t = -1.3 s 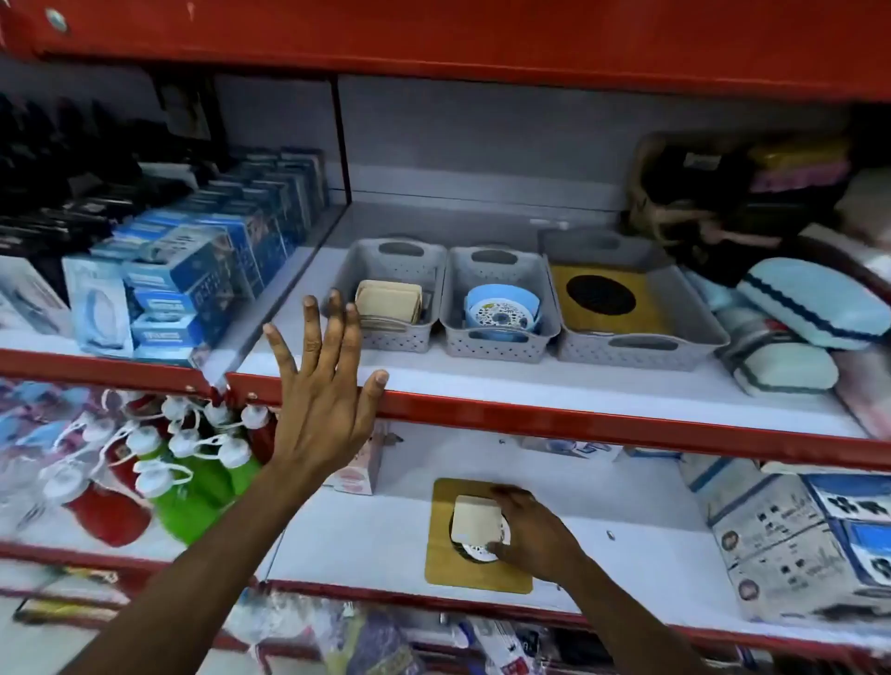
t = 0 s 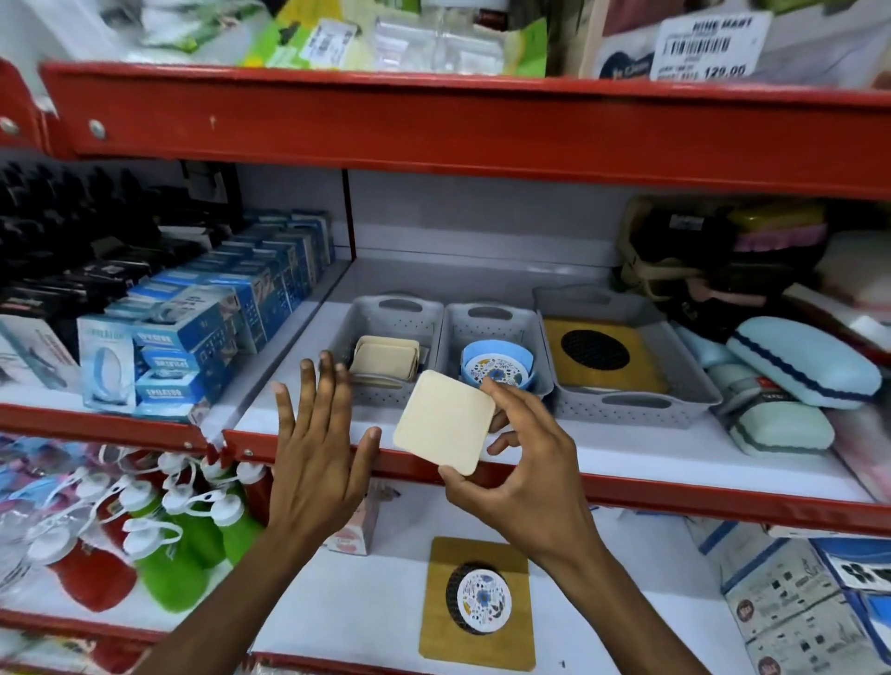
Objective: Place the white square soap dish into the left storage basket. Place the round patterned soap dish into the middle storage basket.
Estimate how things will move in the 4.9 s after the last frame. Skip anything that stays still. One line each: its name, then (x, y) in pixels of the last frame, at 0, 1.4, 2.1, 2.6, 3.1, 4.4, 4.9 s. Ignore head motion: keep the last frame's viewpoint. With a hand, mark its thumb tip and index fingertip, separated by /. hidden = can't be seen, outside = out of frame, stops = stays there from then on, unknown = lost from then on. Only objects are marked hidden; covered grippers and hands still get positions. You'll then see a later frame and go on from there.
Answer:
white square soap dish: (444, 420) (376, 356) (383, 358) stops
round patterned soap dish: (483, 600) (483, 600) (483, 600) (483, 600) (482, 596) (466, 418) (478, 402)
right hand: (444, 474)/(483, 375) (386, 374)/(386, 348) (406, 394)/(413, 322) (503, 605)/(482, 574) (469, 621)/(487, 557) (439, 458)/(502, 365) (454, 441)/(514, 360)

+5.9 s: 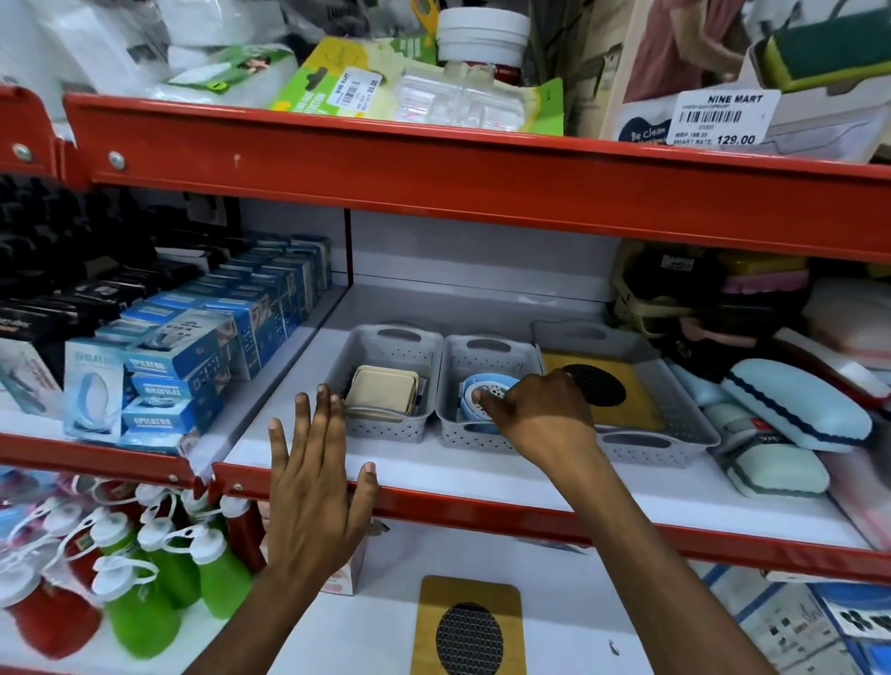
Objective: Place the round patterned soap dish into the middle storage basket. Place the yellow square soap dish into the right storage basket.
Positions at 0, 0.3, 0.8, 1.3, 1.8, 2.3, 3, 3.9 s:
yellow square soap dish with black mesh center: (469, 637) (469, 637) (469, 637) (469, 637) (470, 654) (492, 578) (517, 447) (617, 366)
left hand: (368, 465)/(337, 398) (367, 465)/(336, 398) (386, 490)/(352, 421) (428, 638)/(427, 599) (411, 666)/(421, 647) (400, 585)/(410, 559) (418, 461)/(417, 428) (554, 389)/(564, 359)
right hand: (473, 388)/(514, 417) (465, 391)/(490, 431) (500, 500)/(512, 430) (522, 648)/(537, 632) outside (560, 617)/(564, 604) (605, 478)/(605, 451) (697, 384)/(688, 369)

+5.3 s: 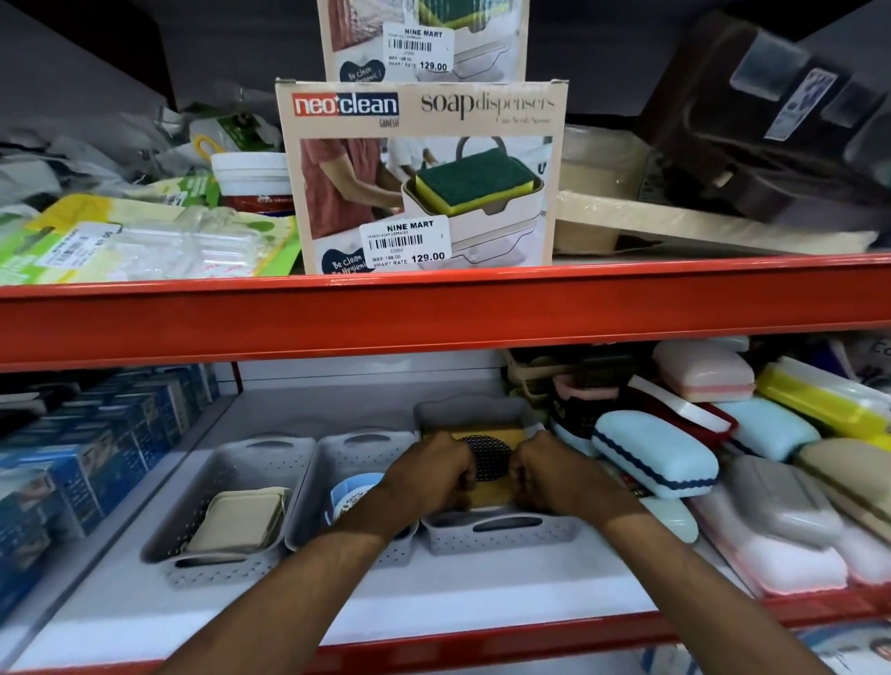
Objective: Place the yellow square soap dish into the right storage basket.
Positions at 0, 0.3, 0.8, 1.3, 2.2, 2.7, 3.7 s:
white square soap dish: (237, 522) (237, 522) (237, 522) (237, 522) (237, 522) (230, 525) (202, 580)
round patterned soap dish: (359, 501) (359, 501) (359, 501) (359, 501) (356, 512) (354, 519) (357, 572)
small gray perforated basket: (234, 511) (234, 511) (234, 511) (234, 511) (234, 511) (233, 519) (204, 562)
small gray perforated basket: (354, 497) (354, 497) (354, 497) (354, 497) (354, 497) (325, 520) (353, 550)
left hand: (465, 493)/(471, 481) (443, 465)/(451, 461) (320, 523)/(350, 526) (201, 480)/(250, 485) (164, 542)/(214, 522) (156, 590)/(241, 549) (124, 672)/(210, 625)
right hand: (524, 488)/(524, 498) (504, 476)/(499, 477) (388, 511)/(385, 521) (329, 511)/(308, 501) (243, 547)/(250, 541) (351, 573)/(313, 530) (478, 550)/(477, 559)

